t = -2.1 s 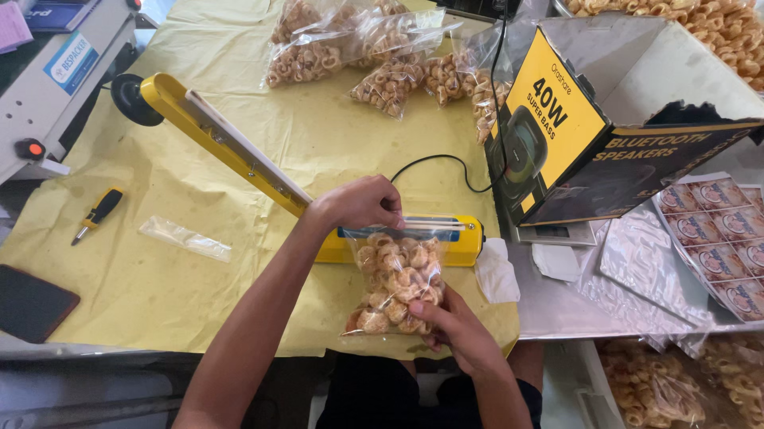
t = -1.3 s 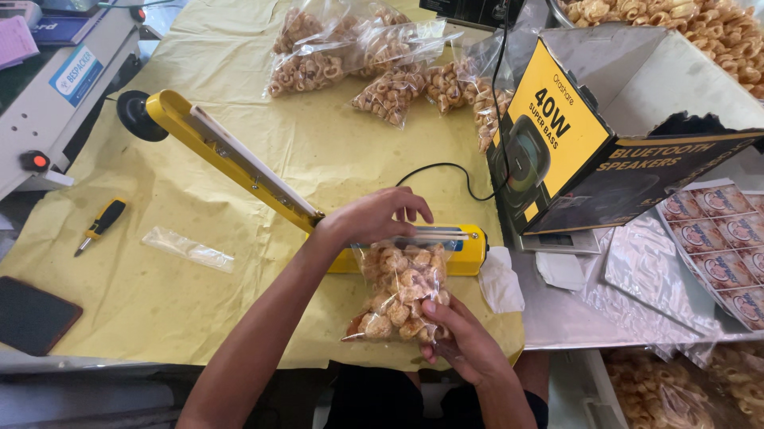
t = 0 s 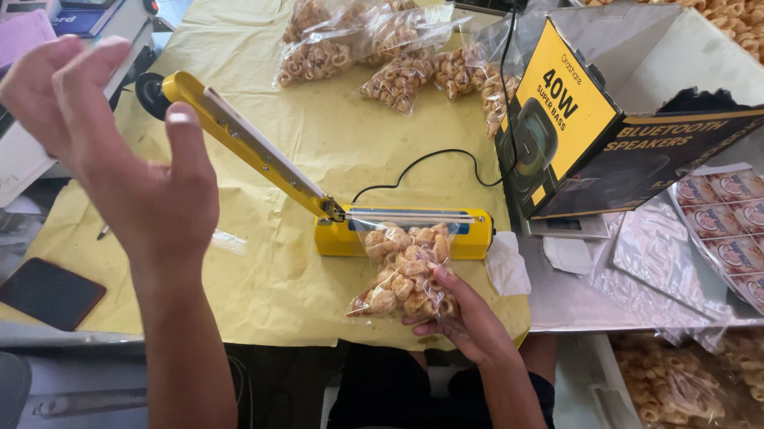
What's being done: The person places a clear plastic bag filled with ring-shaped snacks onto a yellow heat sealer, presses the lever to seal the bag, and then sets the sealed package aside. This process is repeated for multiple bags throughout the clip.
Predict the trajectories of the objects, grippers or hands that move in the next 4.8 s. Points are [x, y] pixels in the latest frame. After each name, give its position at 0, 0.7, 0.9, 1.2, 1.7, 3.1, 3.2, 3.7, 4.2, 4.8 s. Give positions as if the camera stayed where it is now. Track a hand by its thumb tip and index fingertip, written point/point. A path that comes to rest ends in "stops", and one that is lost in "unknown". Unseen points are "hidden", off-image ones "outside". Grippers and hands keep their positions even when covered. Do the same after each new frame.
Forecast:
clear bag of ring snacks: [403, 272] [409, 279] [417, 285] [423, 288] [429, 292] [429, 290] [427, 292] [427, 290] [427, 291] [407, 280]
yellow heat sealer lever: [245, 141] [412, 200] [409, 210] [404, 210] [399, 211] [388, 210] [390, 211] [393, 212] [392, 213] [413, 178]
left hand: [171, 119]/[141, 82] [510, 176]/[517, 182] [517, 203]/[512, 209] [508, 206]/[503, 209] [506, 204]/[499, 206] [503, 205]/[493, 210] [502, 206]/[494, 210] [501, 205]/[496, 209] [500, 206]/[494, 209] [481, 122]/[496, 128]

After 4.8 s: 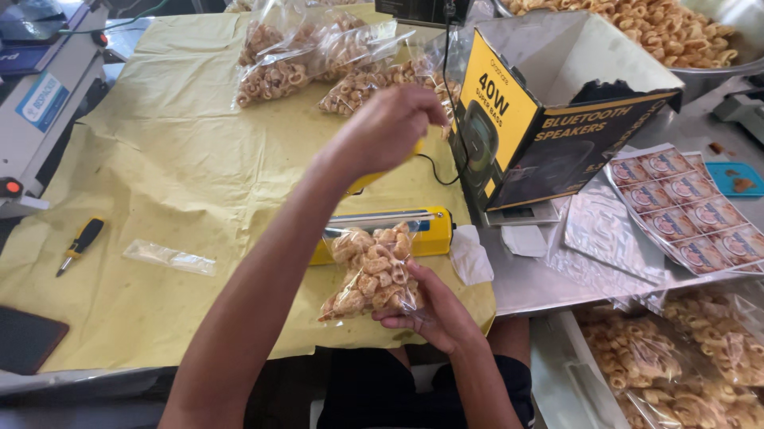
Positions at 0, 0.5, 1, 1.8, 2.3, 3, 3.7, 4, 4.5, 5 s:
yellow heat sealer lever: [368, 176] [220, 159] [195, 160] stops
left hand: [420, 118]/[435, 123] [128, 65]/[149, 59] [322, 191]/[331, 179] [349, 216]/[361, 205] [379, 204]/[375, 214] [413, 204]/[411, 210] [410, 205]/[418, 208] [408, 211]/[412, 216] [385, 213]/[389, 222] [333, 215]/[332, 217]

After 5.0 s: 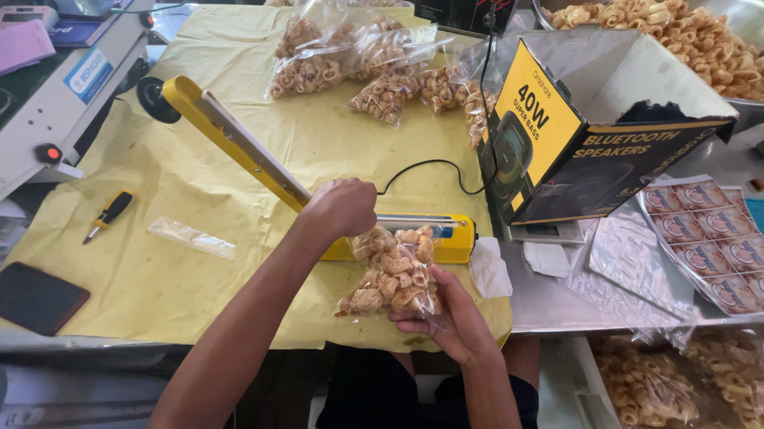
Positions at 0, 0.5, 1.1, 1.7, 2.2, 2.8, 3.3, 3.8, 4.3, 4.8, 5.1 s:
clear bag of ring snacks: [392, 273] [392, 274] [392, 273] [392, 273] [393, 275] [388, 273] [395, 284] [396, 274] [440, 376] [460, 413] [454, 420]
left hand: [360, 214]/[358, 215] [395, 216]/[395, 221] [382, 213]/[381, 217] [387, 213]/[386, 216] [424, 211]/[429, 206] [354, 217]/[356, 214] [372, 214]/[364, 213] [363, 249]/[334, 229] [385, 318]/[392, 310] [392, 339]/[397, 342] [396, 342]/[413, 348]
right hand: [438, 267]/[404, 268] [438, 267]/[404, 269] [438, 266]/[403, 269] [437, 266]/[404, 268] [437, 267]/[404, 269] [430, 274]/[403, 271] [434, 294]/[413, 270] [422, 285]/[432, 244] [478, 371]/[474, 320] [501, 415]/[490, 350] [489, 402]/[490, 348]

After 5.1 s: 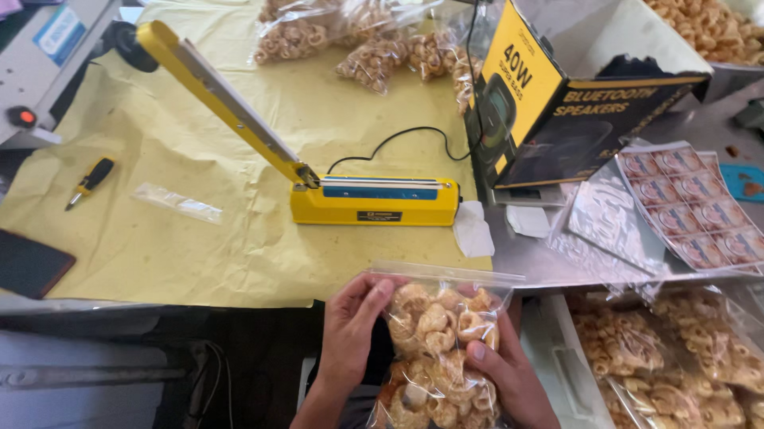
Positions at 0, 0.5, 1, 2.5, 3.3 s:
left hand: [386, 285]/[402, 290] [404, 293]/[428, 309] [394, 279]/[418, 285] [329, 251]/[323, 238] [339, 263]/[341, 259]
right hand: [472, 340]/[476, 296] [505, 308]/[493, 311] [452, 358]/[458, 305] [624, 334]/[604, 325] [409, 55]/[408, 62]

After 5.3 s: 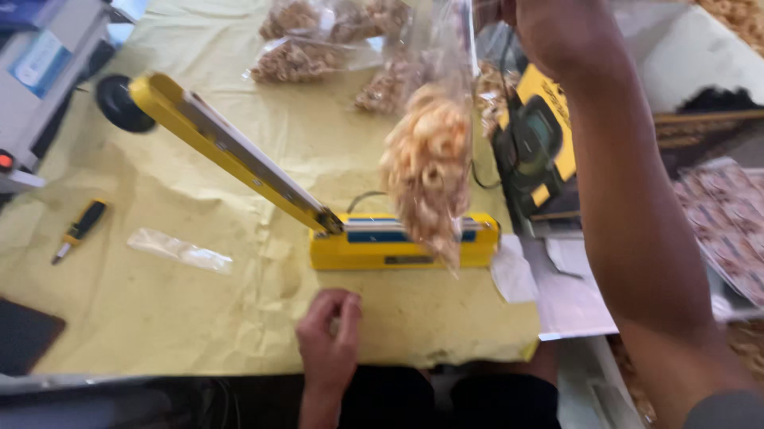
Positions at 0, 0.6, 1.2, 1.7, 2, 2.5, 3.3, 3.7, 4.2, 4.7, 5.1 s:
clear bag of ring snacks: [430, 161] [458, 290] [464, 291] [443, 299] [447, 299] [442, 304] [424, 306] [419, 311] [419, 323] [423, 327] [428, 321]
left hand: [355, 296]/[356, 300] [414, 265]/[412, 245] [444, 299]/[438, 292] [414, 288]/[405, 266] [400, 272]/[409, 268] [408, 280]/[418, 272] [385, 273]/[395, 265] [381, 282]/[345, 248] [406, 319]/[400, 296] [403, 322]/[394, 301] [398, 317]/[391, 292]
right hand: outside/[489, 13] [537, 213]/[519, 219] [490, 275]/[490, 271] [487, 278]/[486, 272] [508, 273]/[499, 274] [490, 282]/[485, 273] [502, 277]/[499, 282] [498, 275]/[512, 264] [470, 304]/[473, 290] [476, 309]/[485, 289] [495, 297]/[502, 268]

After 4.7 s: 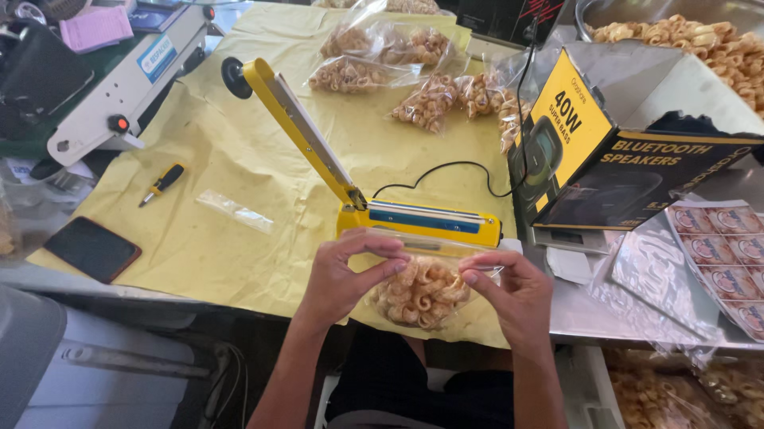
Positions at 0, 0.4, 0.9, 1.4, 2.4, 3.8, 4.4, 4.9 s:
clear bag of ring snacks: [420, 287] [425, 281] [425, 289] [427, 286] [421, 247] [423, 265] stops
left hand: [402, 267]/[397, 250] [397, 258]/[395, 237] [414, 270]/[407, 247] [446, 252]/[436, 245] [420, 233]/[409, 222] [429, 207]/[438, 199] [405, 201]/[422, 195] [381, 200]/[397, 198]
right hand: [467, 276]/[475, 260] [483, 268]/[492, 245] [479, 270]/[486, 258] [451, 267]/[457, 248] [455, 243]/[460, 233] [452, 272]/[445, 259] [454, 264]/[442, 251] [453, 263]/[438, 252]

